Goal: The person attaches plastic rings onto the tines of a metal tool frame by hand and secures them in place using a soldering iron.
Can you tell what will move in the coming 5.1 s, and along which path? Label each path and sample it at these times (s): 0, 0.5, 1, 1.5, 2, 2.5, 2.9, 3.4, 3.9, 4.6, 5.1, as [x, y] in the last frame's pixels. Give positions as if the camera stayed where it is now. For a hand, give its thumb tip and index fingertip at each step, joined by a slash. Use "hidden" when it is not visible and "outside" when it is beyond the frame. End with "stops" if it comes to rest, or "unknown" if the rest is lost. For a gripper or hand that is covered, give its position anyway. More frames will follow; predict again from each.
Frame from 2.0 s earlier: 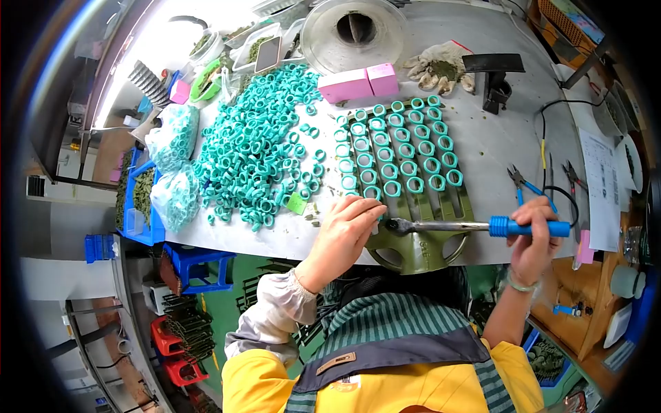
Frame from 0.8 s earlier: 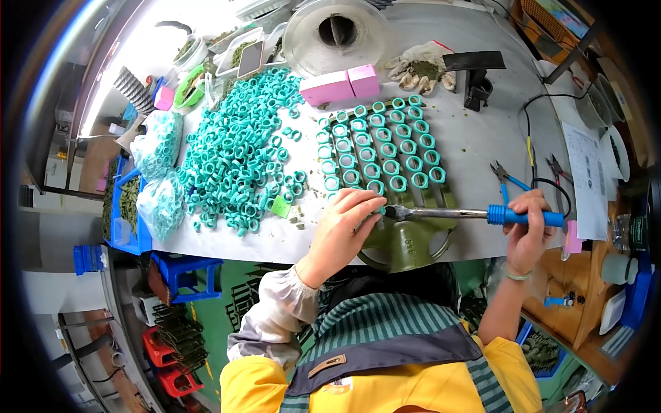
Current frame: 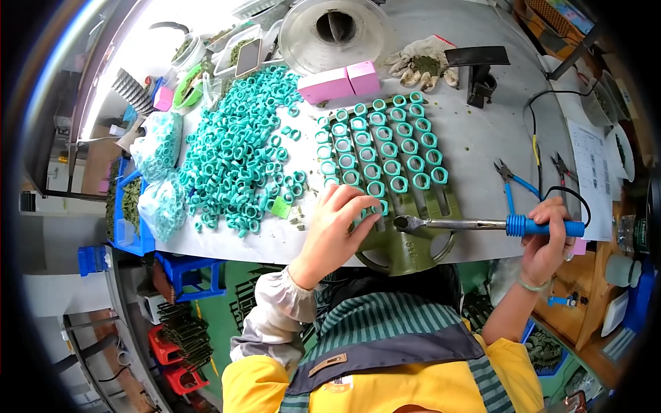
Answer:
blue-handled soldering iron: [498, 225] [498, 228] [505, 225] [510, 228] [513, 224] [500, 216] [517, 231] [521, 235] [524, 220] [535, 232] [537, 235]
teal plastic ring: hidden [299, 171] [284, 178] [297, 186] [326, 197] [408, 206] [404, 203] stops
teal plastic ring: hidden hidden hidden hidden hidden hidden hidden [301, 187] [432, 204] [427, 200] [427, 200]
left hand: [372, 216]/[376, 203] [305, 179]/[302, 166] [284, 182]/[288, 168] [297, 194]/[300, 178] [325, 209]/[333, 187] [408, 215]/[416, 198] [316, 180]/[314, 176] [303, 197]/[298, 187] [430, 213]/[440, 196] [277, 166]/[275, 163] [282, 158]/[277, 152]
right hand: [553, 212]/[542, 223] [556, 214]/[544, 226] [564, 214]/[551, 225] [568, 218]/[554, 227] [568, 216]/[556, 225] [549, 208]/[537, 216] [569, 221]/[560, 232] [577, 227]/[565, 235] [571, 217]/[560, 222] [587, 227]/[576, 235] [589, 231]/[580, 239]

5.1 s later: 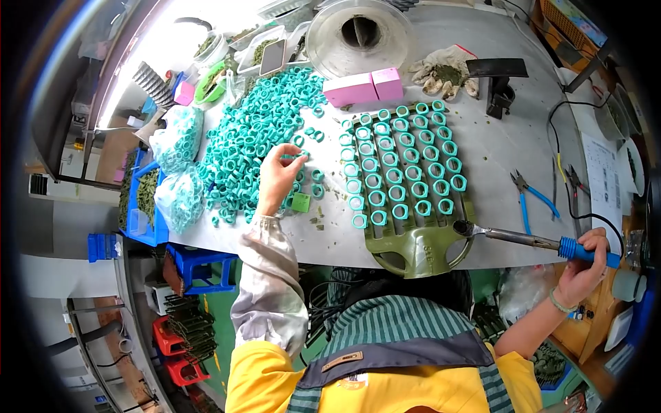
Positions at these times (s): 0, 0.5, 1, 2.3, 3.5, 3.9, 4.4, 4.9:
blue-handled soldering iron: [548, 245] [556, 241] [546, 226] [578, 219] [563, 186] [557, 178] [526, 158] [382, 117]
olive green slotted frame: [409, 193] [409, 193] [409, 193] [357, 167] [382, 158] stops
teal plastic ring: [303, 156] [400, 195] [472, 204] hidden hidden hidden hidden hidden
teal plastic ring: hidden hidden hidden hidden hidden hidden [305, 126] [307, 98]
left hand: [305, 158]/[300, 152] [394, 209]/[411, 189] [466, 212]/[476, 198] [376, 327]/[370, 252] [429, 231]/[417, 205] [412, 208]/[405, 185] [298, 128]/[303, 120] [302, 102]/[305, 90]
right hand: [599, 242]/[589, 251] [604, 243]/[593, 244] [590, 228]/[579, 231] [619, 241]/[609, 238] [612, 214]/[600, 208] [607, 208]/[596, 198] [589, 178]/[572, 174] [436, 119]/[421, 119]

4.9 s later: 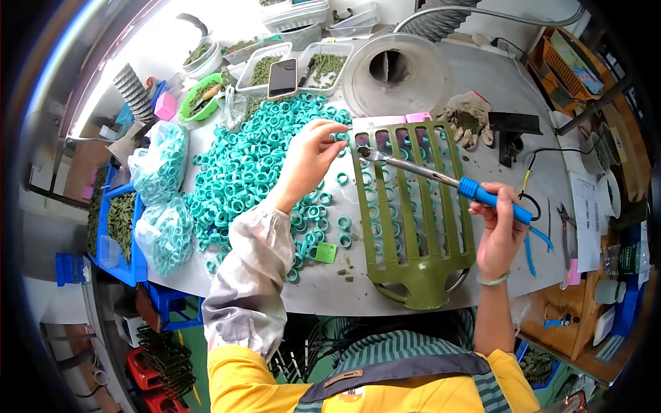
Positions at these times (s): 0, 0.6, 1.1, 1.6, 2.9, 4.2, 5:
blue-handled soldering iron: [450, 182] [431, 170] [445, 191] [457, 190] [469, 193] [484, 186] [485, 195]
teal plastic ring: hidden hidden hidden [324, 147] [372, 133] stops
teal plastic ring: hidden hidden hidden hidden [329, 142] [392, 131] [392, 131]
left hand: [344, 144]/[348, 130] [353, 141]/[356, 127] [317, 165]/[312, 162] [326, 153]/[330, 141] [329, 145]/[331, 139] [391, 125]/[392, 104] [337, 139]/[330, 137]
right hand: [504, 193]/[487, 189] [479, 179]/[465, 177] [500, 195]/[483, 194] [510, 199]/[493, 196] [522, 202]/[506, 200] [532, 197]/[516, 195] [535, 203]/[520, 202]

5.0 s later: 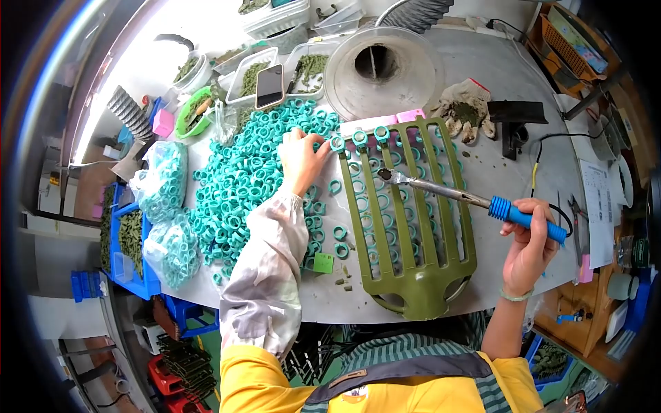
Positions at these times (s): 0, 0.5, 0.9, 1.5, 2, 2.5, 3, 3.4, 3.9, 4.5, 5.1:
blue-handled soldering iron: [481, 202] [498, 186] [490, 174] [497, 198] [500, 200] [508, 200] [514, 181] [508, 172] [518, 197] [528, 197] [525, 174]
teal plastic ring: [318, 146] [389, 128] [408, 129] [403, 128] stops
teal plastic ring: hidden hidden hidden [313, 131] [307, 139] [311, 145] [419, 123] [432, 126] [425, 124] stops
teal plastic ring: hidden hidden hidden hidden hidden hidden hidden hidden hidden [336, 117] [452, 125]
left hand: [328, 145]/[320, 143] [391, 137]/[398, 122] [406, 136]/[414, 121] [309, 142]/[315, 129] [305, 134]/[311, 133] [302, 150]/[313, 134] [422, 131]/[430, 112] [427, 131]/[436, 115] [303, 127]/[305, 121] [338, 126]/[337, 112] [452, 130]/[459, 117]
right hand: [538, 210]/[522, 208] [549, 201]/[533, 197] [534, 188]/[522, 184] [551, 206]/[535, 207] [554, 210]/[537, 208] [560, 210]/[543, 209] [558, 197]/[545, 193] [549, 190]/[537, 186] [566, 209]/[552, 209] [574, 213]/[560, 211] [563, 193]/[552, 189]

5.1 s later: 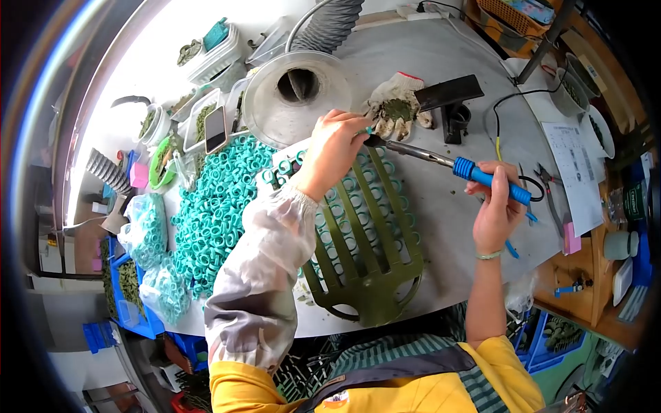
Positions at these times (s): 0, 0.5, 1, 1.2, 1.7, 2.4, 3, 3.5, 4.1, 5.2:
blue-handled soldering iron: [448, 162] [465, 191] [436, 212] [428, 219] [419, 216] [406, 221] [397, 226] [379, 228] [340, 203] [357, 226]
teal plastic ring: hidden hidden hidden hidden hidden hidden hidden [257, 244] [270, 194] [269, 192]
left hand: [366, 136]/[370, 121] [247, 180]/[244, 169] [279, 255]/[276, 247] [290, 274]/[282, 264] [246, 204]/[239, 188] [241, 204]/[240, 196] [241, 249]/[239, 245] [256, 251]/[256, 242] [265, 204]/[266, 189] [238, 253]/[236, 244]
right hand: [500, 171]/[487, 170] [526, 195]/[507, 198] [503, 207]/[482, 214] [498, 212]/[478, 219] [488, 208]/[467, 215] [473, 209]/[453, 216] [464, 213]/[444, 221] [444, 215]/[426, 221] [391, 195]/[377, 198] [416, 211]/[400, 218]

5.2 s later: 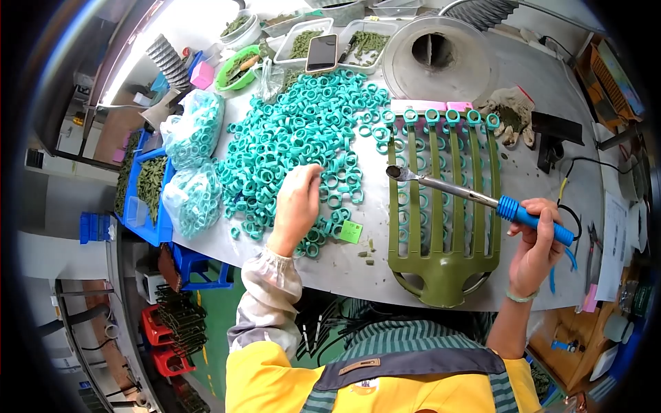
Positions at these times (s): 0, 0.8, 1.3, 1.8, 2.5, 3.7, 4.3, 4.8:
blue-handled soldering iron: [490, 202] [492, 203] [492, 204] [481, 192] [491, 211] [497, 218] [497, 228] [492, 228]
teal plastic ring: hidden [342, 177] [346, 183] [384, 153] stops
teal plastic ring: hidden hidden hidden hidden [336, 200] [390, 173] stops
teal plastic ring: hidden hidden hidden hidden hidden hidden [349, 193] [383, 197]
left hand: [318, 182]/[320, 172] [348, 181]/[340, 177] [346, 190]/[345, 184] [384, 163]/[394, 145] [340, 205]/[338, 197] [384, 178]/[394, 163] [353, 198]/[347, 191] [384, 206]/[393, 188]
right hand: [546, 212]/[530, 211] [547, 213]/[531, 212] [548, 215]/[531, 213] [532, 204]/[516, 201] [546, 217]/[529, 218] [550, 222]/[534, 223] [552, 233]/[536, 235] [543, 232]/[528, 232]

